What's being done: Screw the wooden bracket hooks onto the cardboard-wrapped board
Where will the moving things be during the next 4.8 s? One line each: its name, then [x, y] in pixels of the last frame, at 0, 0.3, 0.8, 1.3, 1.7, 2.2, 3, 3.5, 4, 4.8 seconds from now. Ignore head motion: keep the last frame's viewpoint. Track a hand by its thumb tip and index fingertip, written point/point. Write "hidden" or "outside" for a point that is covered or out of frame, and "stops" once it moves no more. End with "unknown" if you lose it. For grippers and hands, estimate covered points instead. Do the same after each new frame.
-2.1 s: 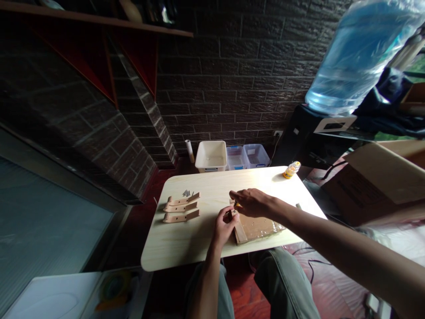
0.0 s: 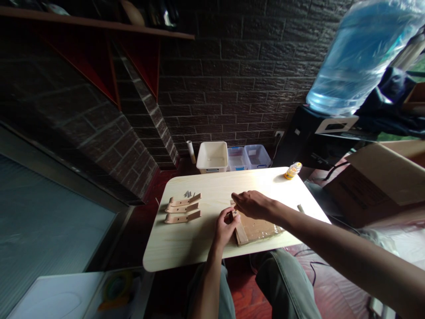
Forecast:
right hand: [238, 206]/[238, 202] [238, 207]/[235, 202] [238, 207]/[234, 201] [238, 208]/[233, 200] [237, 205]/[238, 201] [237, 206]/[237, 203] [236, 207]/[233, 200] [237, 207]/[235, 200] [239, 205]/[240, 202] [234, 200]/[229, 200]

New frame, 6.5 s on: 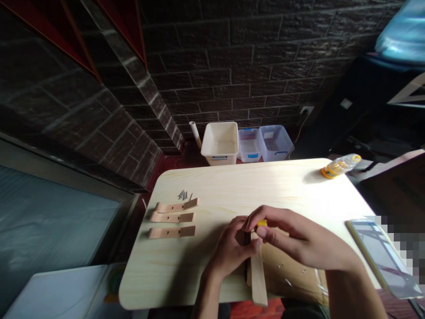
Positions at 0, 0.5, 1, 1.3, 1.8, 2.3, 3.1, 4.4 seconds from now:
right hand: [261, 235]/[247, 236] [272, 220]/[253, 227] [272, 224]/[260, 222] [270, 226]/[260, 228] [272, 235]/[262, 231] [271, 239]/[259, 233] [270, 237]/[258, 231] [269, 230]/[258, 230]

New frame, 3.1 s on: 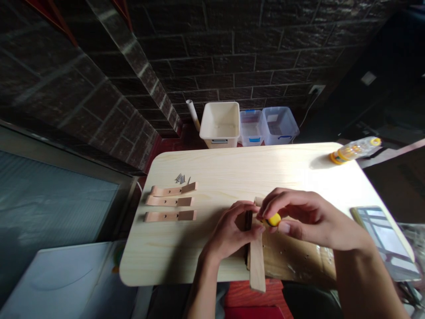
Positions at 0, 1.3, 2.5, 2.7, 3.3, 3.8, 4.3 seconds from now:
right hand: [282, 230]/[266, 221] [280, 222]/[267, 221] [281, 227]/[270, 222] [279, 228]/[271, 224] [279, 226]/[266, 220] [282, 230]/[274, 217] [283, 231]/[269, 224]

